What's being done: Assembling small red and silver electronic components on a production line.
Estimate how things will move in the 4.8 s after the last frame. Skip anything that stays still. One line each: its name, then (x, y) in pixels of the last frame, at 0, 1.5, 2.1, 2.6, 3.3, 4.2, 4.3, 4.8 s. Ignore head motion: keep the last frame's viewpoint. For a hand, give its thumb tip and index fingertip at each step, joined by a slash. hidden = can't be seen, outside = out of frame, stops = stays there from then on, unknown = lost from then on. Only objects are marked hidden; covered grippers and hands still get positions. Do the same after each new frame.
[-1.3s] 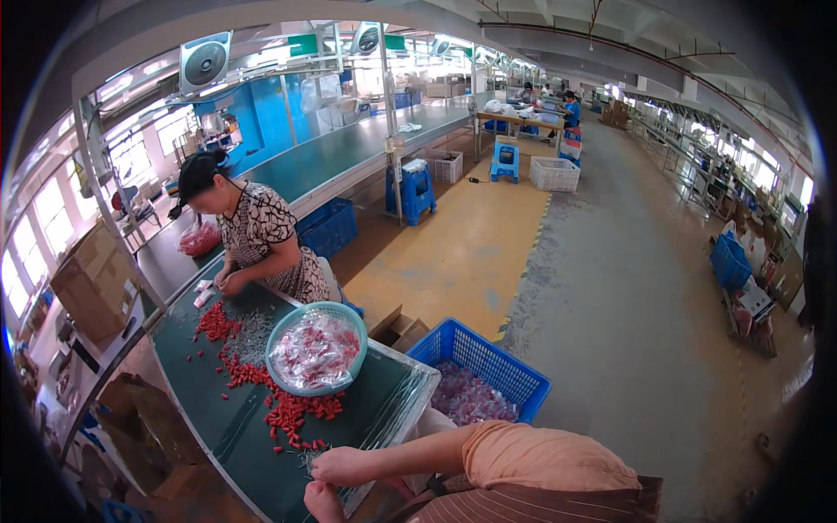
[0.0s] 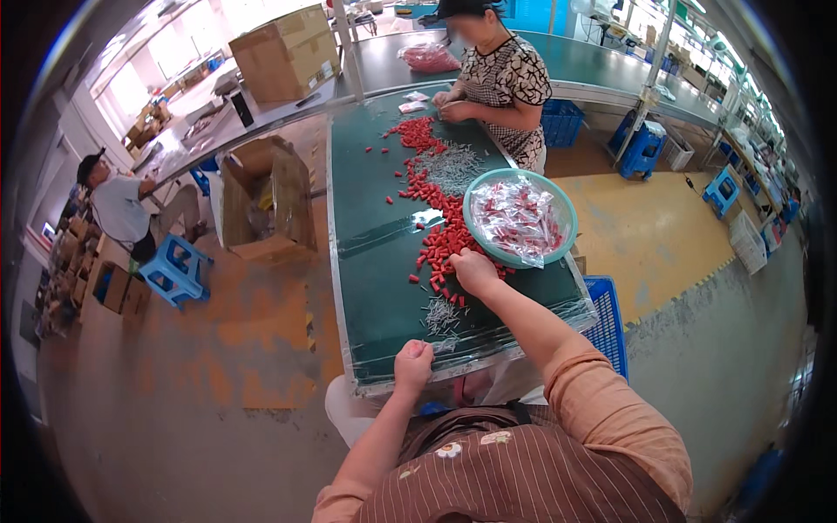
small clear plastic bag: hidden hidden (455, 343) (460, 353) (470, 354) stops
small bunch of red plastic parts: (454, 259) hidden hidden hidden (471, 362) (473, 353) stops
left hand: (430, 349)/(431, 355) (436, 339)/(428, 350) (454, 343)/(451, 347) (460, 346)/(459, 348) (467, 356)/(465, 356) stops
right hand: (462, 268)/(461, 267) (445, 349)/(445, 345) (463, 348)/(461, 339) (471, 357)/(471, 350) (485, 350)/(484, 341) stops

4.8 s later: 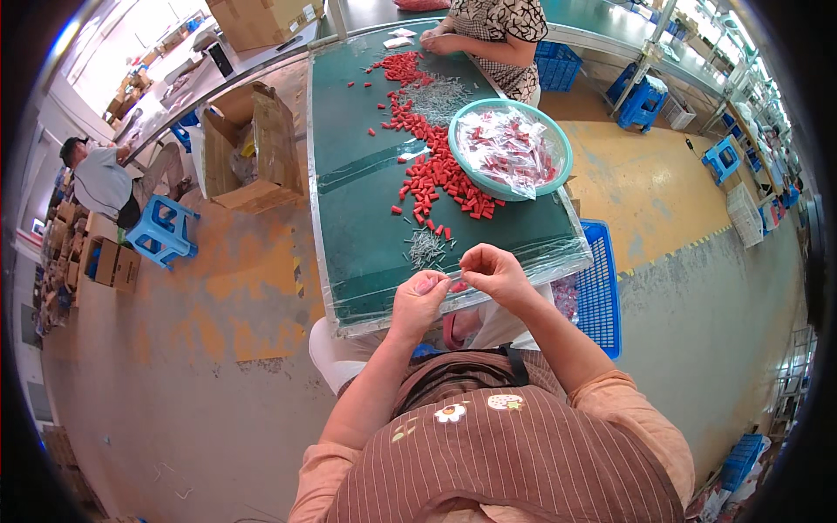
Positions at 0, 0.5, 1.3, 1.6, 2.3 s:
small clear plastic bag: (456, 282) (456, 293) (447, 298) (444, 302) (445, 312)
left hand: (449, 281)/(448, 283) (456, 287)/(455, 288) (451, 289)/(447, 259) (446, 287)/(436, 257) (450, 283)/(449, 263)
right hand: (466, 277)/(463, 266) (462, 286)/(462, 275) (497, 288)/(497, 277) (454, 298)/(455, 286) (458, 296)/(459, 289)

